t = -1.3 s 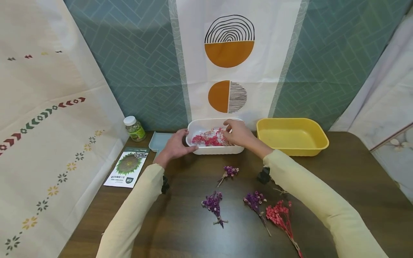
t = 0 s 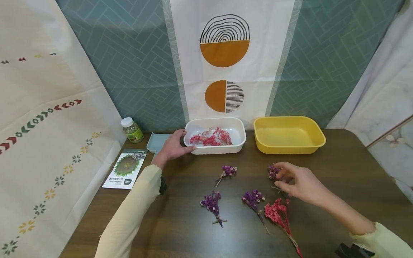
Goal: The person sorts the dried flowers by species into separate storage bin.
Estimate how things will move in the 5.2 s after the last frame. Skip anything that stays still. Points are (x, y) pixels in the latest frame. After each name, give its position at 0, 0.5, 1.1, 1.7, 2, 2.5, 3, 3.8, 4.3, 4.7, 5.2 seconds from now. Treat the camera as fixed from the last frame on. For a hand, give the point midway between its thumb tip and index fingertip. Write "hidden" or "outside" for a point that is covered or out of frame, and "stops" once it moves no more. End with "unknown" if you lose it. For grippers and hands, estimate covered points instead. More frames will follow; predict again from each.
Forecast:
red dried flower bunch: (279, 216) (279, 216) (279, 216) (279, 216) (279, 216) (279, 216) (280, 216) (281, 211) (278, 198) (274, 187) (270, 175)
right hand: (272, 175) (286, 199) (287, 219) (283, 218) (282, 221) (283, 226) (285, 226) (286, 218) (282, 204) (278, 193) (272, 181)

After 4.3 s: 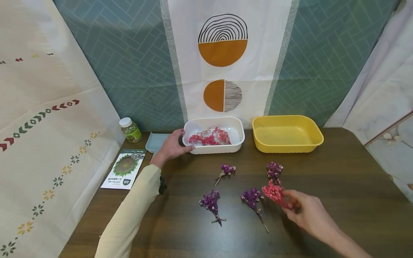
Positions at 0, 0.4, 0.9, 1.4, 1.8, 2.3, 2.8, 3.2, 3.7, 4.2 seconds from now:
red dried flower bunch: (277, 196) (273, 186) (268, 174) (256, 158) (242, 144) (231, 130) (224, 123) (219, 126) (218, 128) (219, 130)
right hand: (281, 203) (277, 192) (271, 180) (259, 164) (247, 148) (235, 133) (227, 127) (222, 128) (219, 130) (223, 131)

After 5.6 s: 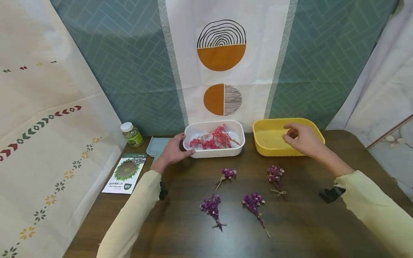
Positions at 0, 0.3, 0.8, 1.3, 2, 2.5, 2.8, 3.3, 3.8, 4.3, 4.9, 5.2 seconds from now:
small purple dried flower bunch: (226, 176) (226, 176) (226, 176) (226, 176) (226, 176) (226, 176) (227, 175) (227, 175) (227, 174) (232, 169) (245, 160) (255, 153)
left hand: (188, 143) (188, 143) (187, 141) (207, 163) (217, 174) (223, 176) (224, 175) (223, 176) (222, 175) (228, 170) (241, 161) (251, 155)
right hand: (282, 133) (298, 134) (315, 134) (315, 138) (309, 138) stops

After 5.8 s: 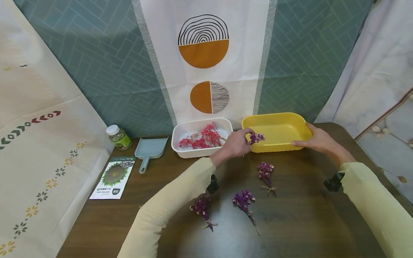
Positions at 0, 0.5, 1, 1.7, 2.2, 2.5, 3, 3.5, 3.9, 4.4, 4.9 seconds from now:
small purple dried flower bunch: (254, 138) (260, 128) (264, 125) (265, 125) (264, 138) stops
left hand: (250, 140) (256, 130) (260, 126) (260, 126) (262, 128) (259, 143) (264, 166) (269, 171) stops

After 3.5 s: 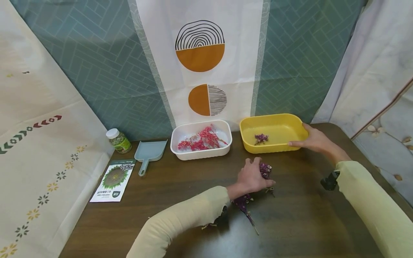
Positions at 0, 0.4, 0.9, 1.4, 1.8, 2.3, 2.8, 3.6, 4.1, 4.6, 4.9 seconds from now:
mauve dried flower bunch: (266, 173) (266, 173) (267, 173) (267, 171) (268, 163) (271, 139) (278, 121) (279, 127) (288, 134) stops
left hand: (266, 171) (269, 171) (269, 174) (268, 173) (269, 164) (271, 140) (277, 121) (277, 126) (276, 128) (261, 136) (248, 147)

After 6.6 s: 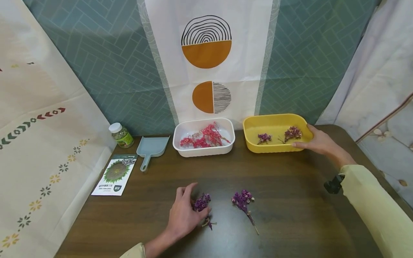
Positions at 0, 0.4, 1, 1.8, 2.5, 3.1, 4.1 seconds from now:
purple dried flower bunch: (203, 205) (203, 205) (204, 207) (203, 207) (204, 202) (211, 189) (236, 162)
left hand: (202, 197) (201, 201) (205, 204) (201, 206) (202, 202) (211, 187) (235, 161)

